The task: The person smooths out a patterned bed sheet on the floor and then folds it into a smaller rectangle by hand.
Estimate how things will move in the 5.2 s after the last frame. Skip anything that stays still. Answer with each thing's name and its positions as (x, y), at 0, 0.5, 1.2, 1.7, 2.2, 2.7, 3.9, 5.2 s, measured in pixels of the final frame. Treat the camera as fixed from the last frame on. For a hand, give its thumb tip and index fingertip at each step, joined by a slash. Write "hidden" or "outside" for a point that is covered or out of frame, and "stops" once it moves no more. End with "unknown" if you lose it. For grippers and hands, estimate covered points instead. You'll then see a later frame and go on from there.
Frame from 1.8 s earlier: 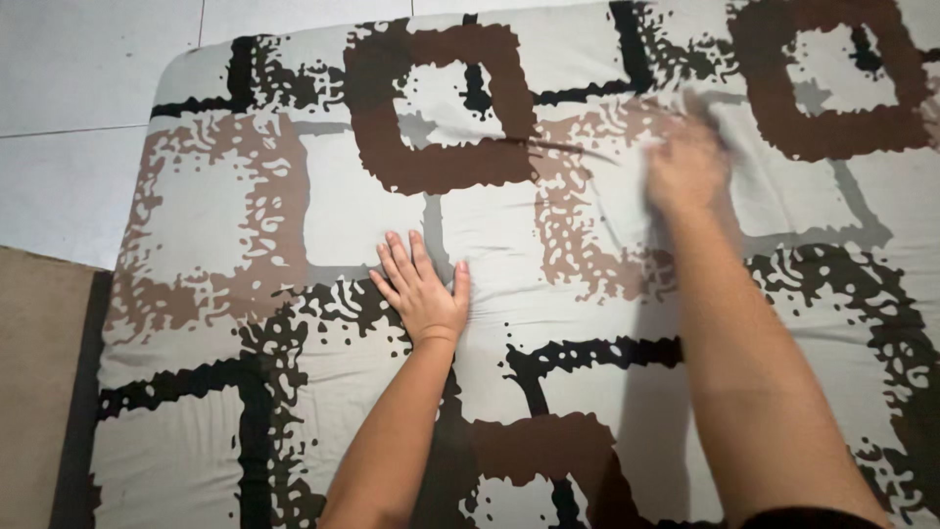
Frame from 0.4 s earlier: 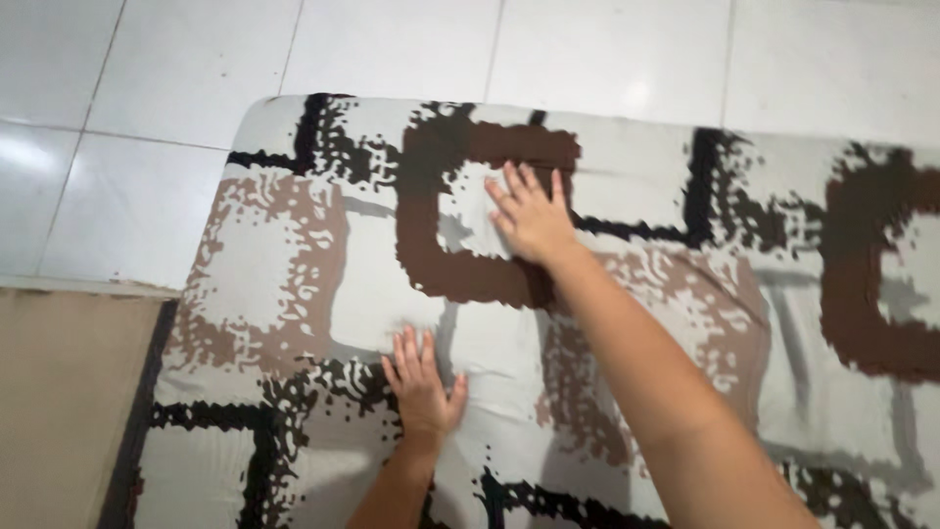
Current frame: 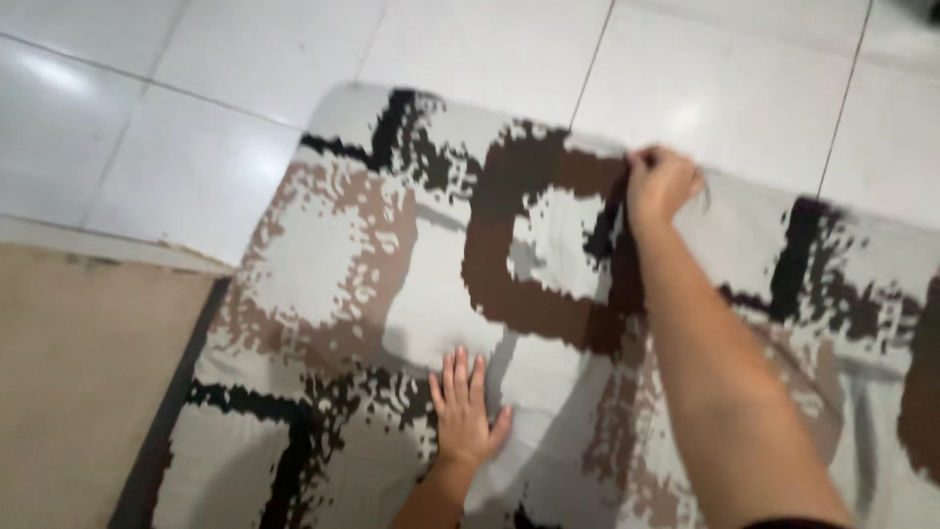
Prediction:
patterned bed sheet: (529, 338) (543, 365) (604, 408) (580, 357) (590, 356) (645, 361) (626, 348) (734, 417)
left hand: (507, 408)/(476, 358) (505, 401)/(478, 356) (649, 352)/(621, 312) (652, 345)/(627, 308) (649, 347)/(626, 310) (648, 344)/(625, 309) (644, 343)/(622, 310) (669, 343)/(642, 312)
right hand: (630, 156)/(635, 160) (610, 203)/(626, 170) (651, 306)/(646, 270) (700, 171)/(705, 160) (717, 165)/(723, 174) (661, 316)/(655, 285) (623, 317)/(605, 295) (927, 346)/outside

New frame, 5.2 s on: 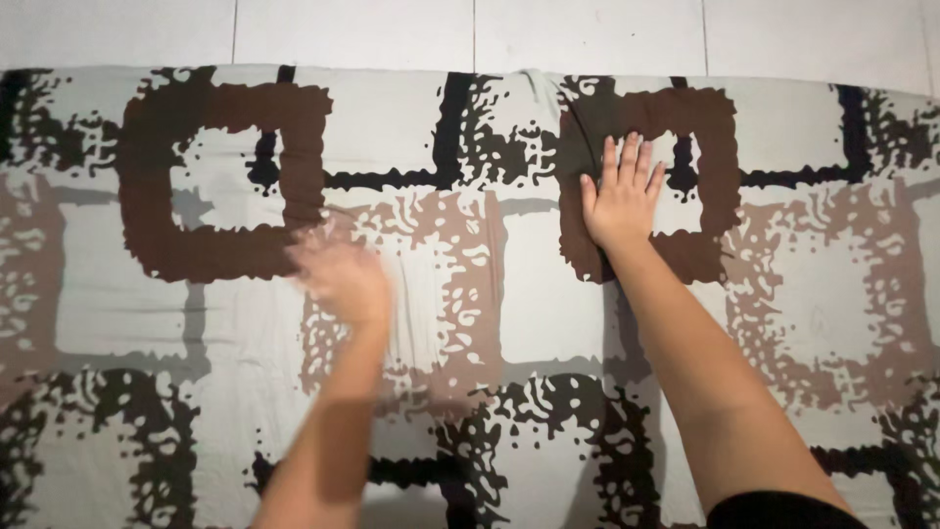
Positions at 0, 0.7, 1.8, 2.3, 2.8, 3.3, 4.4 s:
patterned bed sheet: (470, 301) (474, 273) (510, 275) (563, 311) (560, 319) (549, 287) (581, 280)
left hand: (369, 249)/(331, 228) (568, 271)/(547, 230) stops
right hand: (584, 181)/(613, 141) (600, 71)/(606, 76) (644, 115)/(650, 95) (644, 260)/(688, 214) (637, 256)/(683, 210) (652, 83)/(655, 73) (643, 139)/(661, 94)

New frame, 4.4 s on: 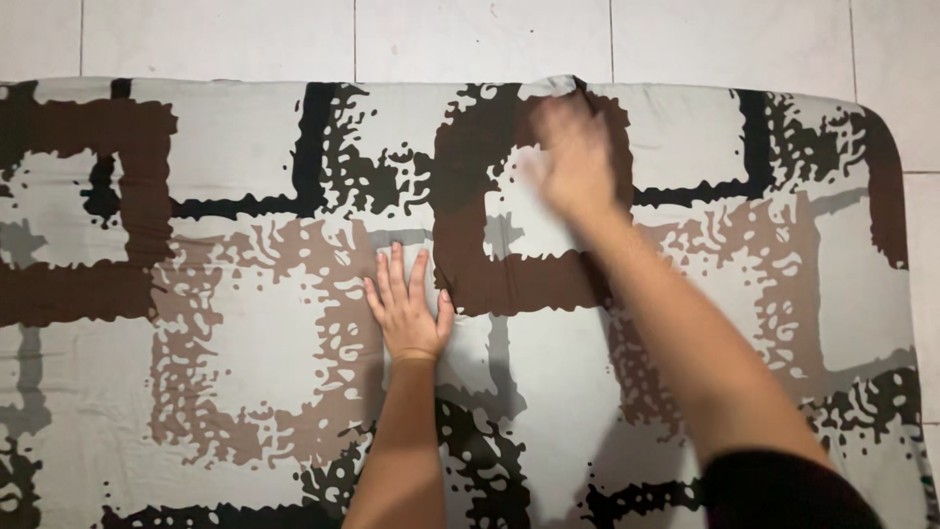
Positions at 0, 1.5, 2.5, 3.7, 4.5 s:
patterned bed sheet: (463, 309) (522, 319) (509, 302) stops
left hand: (445, 294)/(422, 252) (571, 293)/(530, 257) stops
right hand: (523, 154)/(539, 103) (662, 179)/(702, 139) (688, 81)/(684, 75) (721, 112)/(749, 118) (767, 90)/(780, 103)

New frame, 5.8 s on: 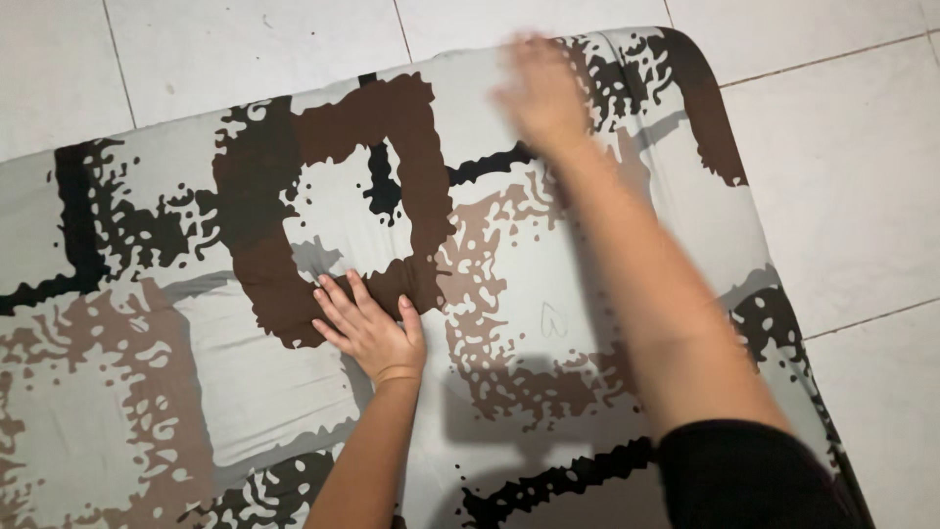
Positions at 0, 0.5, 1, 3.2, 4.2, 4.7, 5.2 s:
patterned bed sheet: (411, 301) (410, 311) (414, 309) (476, 393) (487, 435) (513, 485) (520, 455)
left hand: (402, 298)/(347, 272) (404, 296)/(348, 270) (404, 298)/(348, 271) (406, 290)/(353, 265) (639, 493)/(628, 434) (664, 519)/(665, 472) (663, 517)/(666, 473)
right hand: (495, 96)/(514, 42) (508, 200)/(509, 173) (675, 167)/(724, 134) (537, 390)/(538, 367) (744, 414)/(803, 407) (677, 443)/(697, 413) (697, 345)/(750, 311)

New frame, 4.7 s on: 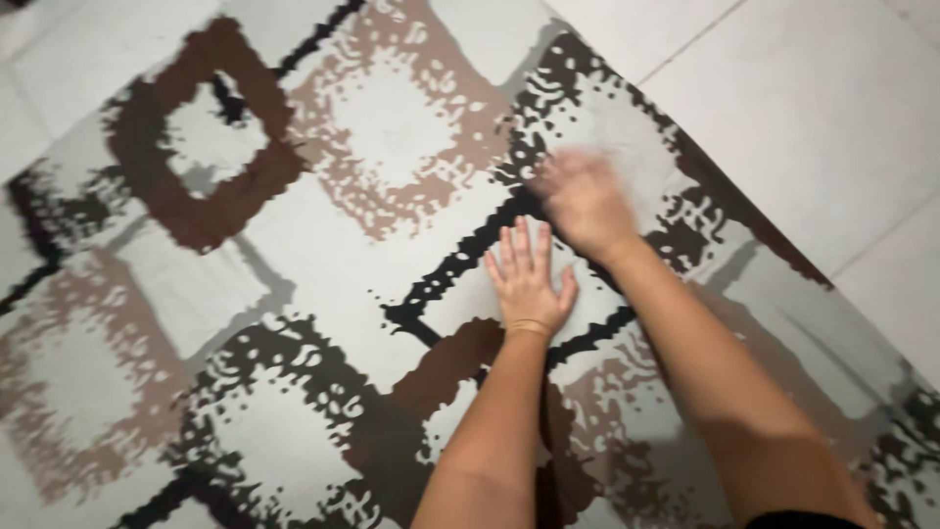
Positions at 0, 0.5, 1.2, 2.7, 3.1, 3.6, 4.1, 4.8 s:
patterned bed sheet: (426, 294) (436, 279) (450, 283) (317, 322) (326, 317) (330, 302) (375, 293) (408, 284)
left hand: (568, 270)/(542, 224) (565, 268)/(541, 223) (560, 266)/(539, 224) (477, 243)/(481, 203) (239, 177)/(196, 164) (364, 187)/(345, 149) (536, 261)/(550, 209) (532, 260)/(540, 205)
right hand: (551, 202)/(547, 163) (525, 109)/(557, 60) (609, 217)/(654, 188) (566, 219)/(589, 185) stops

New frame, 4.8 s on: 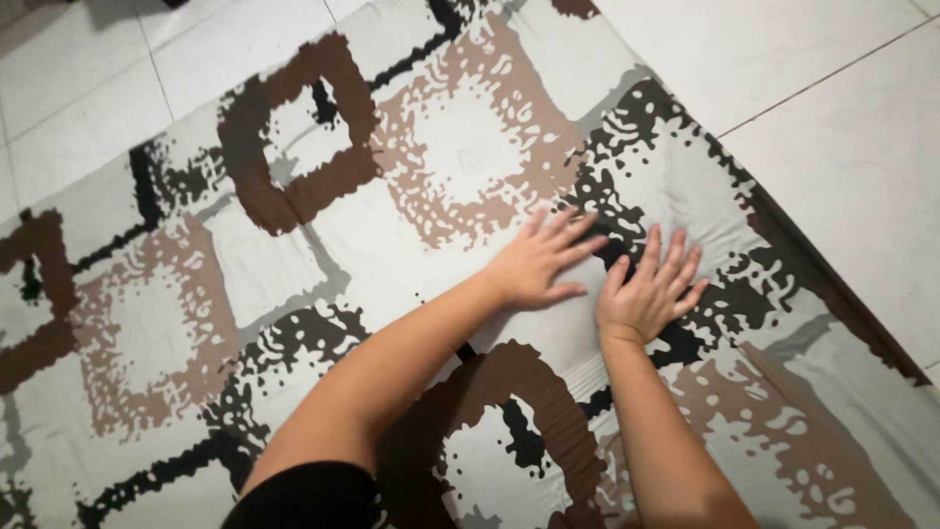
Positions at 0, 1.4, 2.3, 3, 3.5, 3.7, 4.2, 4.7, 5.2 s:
patterned bed sheet: (455, 294) (501, 303) (532, 312) (542, 256) (547, 324) (540, 347) (562, 364) (491, 340) (470, 343)
left hand: (582, 292)/(599, 238) (584, 312)/(586, 269) (584, 314)/(584, 271) (587, 317)/(586, 271) (589, 313)/(590, 270) stops
right hand: (623, 256)/(658, 225) (609, 239)/(650, 201) (654, 289)/(730, 267) (688, 219)/(754, 200) (650, 304)/(688, 266) (664, 396)/(723, 373) (701, 308)/(801, 302) (675, 287)/(719, 244) (642, 230)/(675, 191)

